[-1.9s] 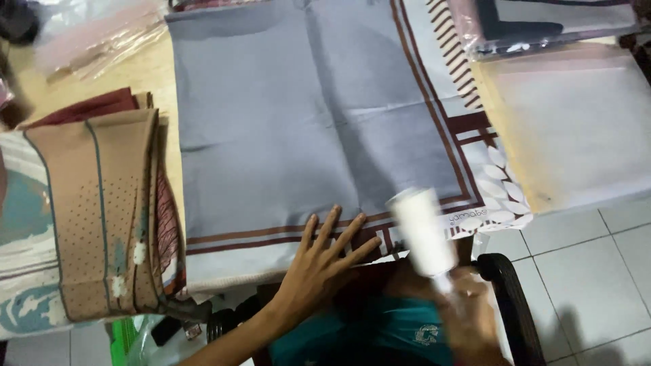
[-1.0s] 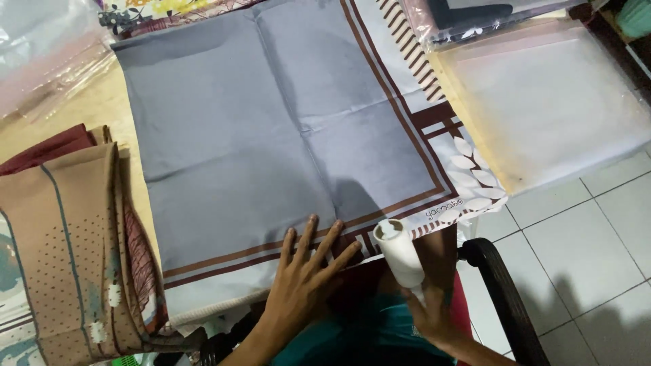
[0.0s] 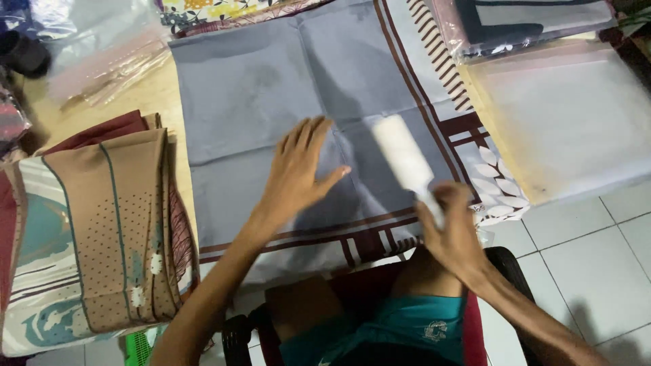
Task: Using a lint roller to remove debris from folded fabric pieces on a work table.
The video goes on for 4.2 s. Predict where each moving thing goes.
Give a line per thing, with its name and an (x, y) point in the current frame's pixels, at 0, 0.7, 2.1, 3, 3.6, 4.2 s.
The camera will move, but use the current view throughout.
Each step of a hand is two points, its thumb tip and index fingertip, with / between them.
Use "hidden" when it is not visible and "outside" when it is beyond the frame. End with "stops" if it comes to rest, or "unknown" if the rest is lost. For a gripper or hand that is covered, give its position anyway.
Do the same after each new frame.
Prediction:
white lint roller: (403, 156) (468, 121) (316, 187) (280, 276) (378, 252) (530, 221)
left hand: (349, 169)/(331, 120) (348, 185)/(328, 119) (325, 116)/(325, 80) (345, 198)/(344, 150) (327, 268)/(340, 219) (312, 270)/(343, 219)
right hand: (420, 203)/(434, 188) (473, 165)/(482, 155) (365, 188)/(354, 184) (333, 285)/(323, 267) (384, 280)/(384, 270) (489, 219)/(504, 226)

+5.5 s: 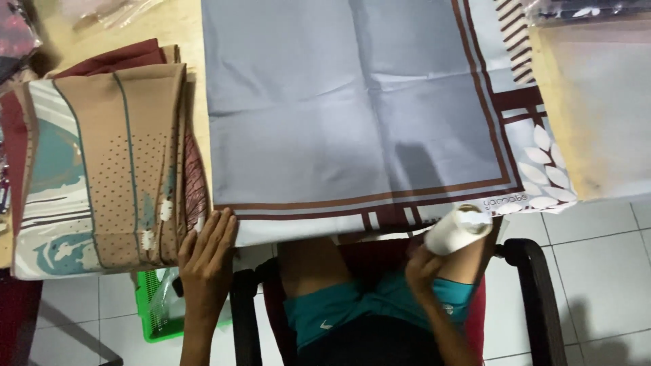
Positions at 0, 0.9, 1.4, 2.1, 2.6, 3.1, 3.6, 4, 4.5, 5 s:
white lint roller: (456, 231) (294, 270) (252, 255) (444, 233) (539, 223) (561, 253) (282, 143) (243, 129) (251, 232) (259, 316)
left hand: (218, 241)/(235, 217) (188, 286)/(198, 231) (174, 276)/(185, 223) (238, 255)/(219, 209) (258, 238)/(230, 207) (251, 236)/(226, 203) (189, 82)/(195, 69) (263, 104)/(267, 73) (264, 110)/(265, 75) (261, 109)/(263, 79)
right hand: (427, 249)/(428, 247) (295, 301)/(292, 294) (260, 320)/(260, 322) (413, 252)/(418, 255) (491, 245)/(501, 235) (488, 261)/(507, 271) (322, 181)/(324, 168) (284, 141)/(284, 130) (309, 240)/(292, 220) (302, 305)/(294, 290)

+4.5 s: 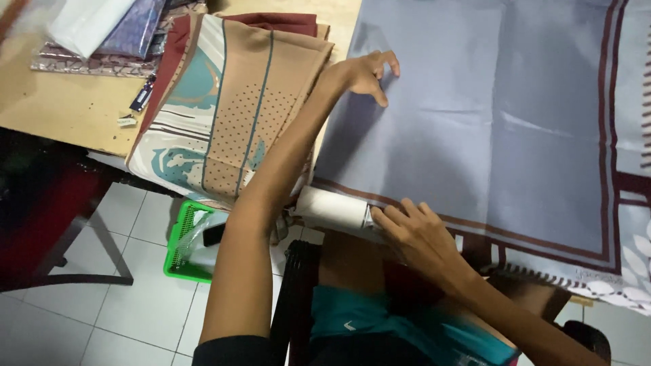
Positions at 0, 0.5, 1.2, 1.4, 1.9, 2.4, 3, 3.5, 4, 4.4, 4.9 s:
white lint roller: (334, 208) (312, 286) (311, 225) (328, 229) (340, 264) (385, 257) (640, 332) outside (650, 296) outside outside
grey scarf with brown striped border: (492, 118) (492, 118) (492, 118) (492, 118) (492, 118) (492, 118) (492, 118) (492, 118) (492, 118) (495, 123) (510, 135)
left hand: (384, 107)/(396, 77) (381, 105)/(394, 80) (300, 209)/(328, 177) (303, 217)/(328, 179) (308, 248)/(330, 185) (303, 222)/(354, 183) (313, 229)/(352, 179) (390, 85)/(405, 38) outside outside (505, 83)/(510, 85)
right hand: (381, 238)/(376, 213) (355, 293)/(350, 277) (323, 244)/(323, 248) (338, 233)/(345, 236) (348, 281)/(354, 264) (376, 269)/(383, 256) (580, 325)/(599, 329) (562, 315)/(597, 326) (579, 283)/(568, 279) (594, 284)/(573, 279) (573, 269)/(578, 280)

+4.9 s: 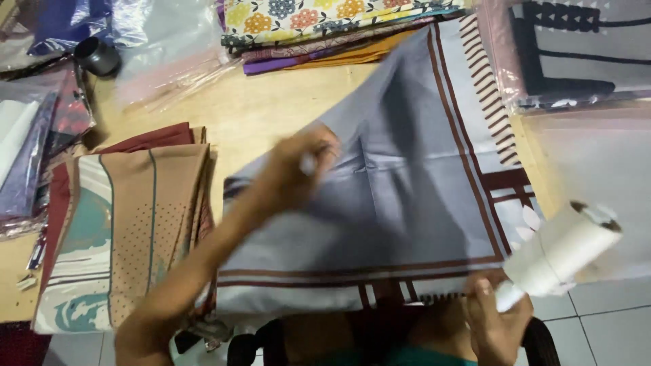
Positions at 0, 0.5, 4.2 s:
white lint roller: (557, 251) (473, 200) hidden
grey scarf with brown striped border: (374, 183) (402, 218) (361, 174)
left hand: (332, 156)/(333, 160) (421, 295)/(427, 297) (257, 118)/(227, 77)
right hand: (479, 280)/(486, 289) (421, 252)/(432, 257) (475, 10)/(486, 11)

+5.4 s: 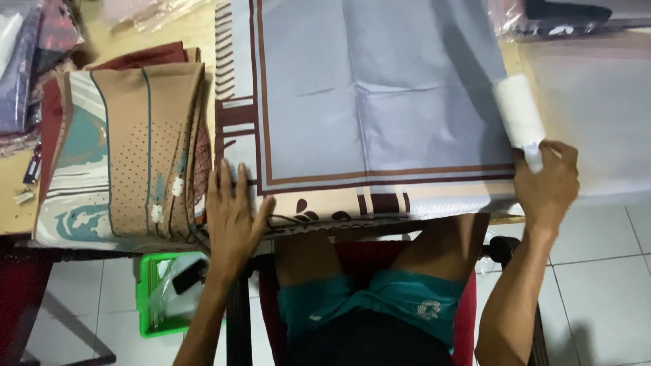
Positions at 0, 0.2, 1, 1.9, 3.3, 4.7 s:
white lint roller: (520, 115) (530, 143) (599, 207) (610, 195) (600, 199) (591, 200)
grey scarf with brown striped border: (360, 91) (360, 91) (356, 97) (359, 111) (363, 143) (360, 152)
left hand: (271, 200)/(243, 164) (266, 238)/(221, 213) (234, 235)/(228, 238) (231, 236)/(225, 233) (232, 239)/(233, 233) (223, 238)/(224, 250)
right hand: (524, 164)/(535, 152) (528, 183)/(544, 180) (538, 208)/(569, 196) (545, 208)/(541, 212) (533, 213)/(534, 218) (525, 211)/(525, 216)

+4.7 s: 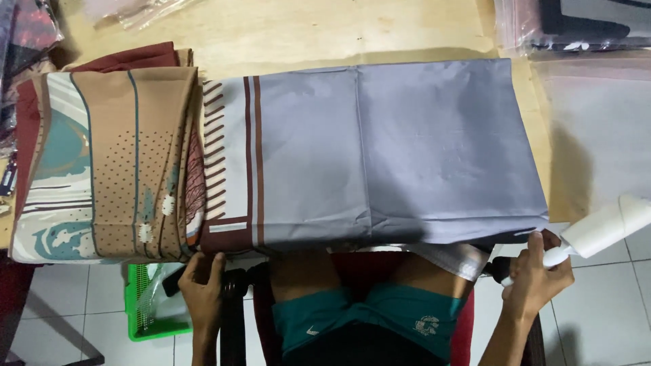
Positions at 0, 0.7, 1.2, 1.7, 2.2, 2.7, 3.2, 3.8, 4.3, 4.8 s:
white lint roller: (605, 227) (619, 248) (457, 116) (409, 93) (513, 63) (550, 61) (483, 79) (554, 74) (393, 101) (490, 76)
left hand: (219, 253)/(219, 265) (236, 260)/(200, 259) (374, 110)/(376, 76) (373, 102)/(369, 68) (377, 103)/(372, 59) (381, 122)/(384, 84) (382, 124)/(383, 83) (382, 123)/(383, 80) (362, 100)/(367, 66) (369, 106)/(368, 73)
right hand: (535, 233)/(535, 238) (570, 244)/(565, 242) (450, 173)/(450, 167) (422, 135)/(429, 122) (515, 109)/(527, 97) (536, 125)/(554, 111) (486, 135)/(499, 120) (547, 125)/(561, 111) (408, 151)/(415, 135) (491, 122)/(502, 108)

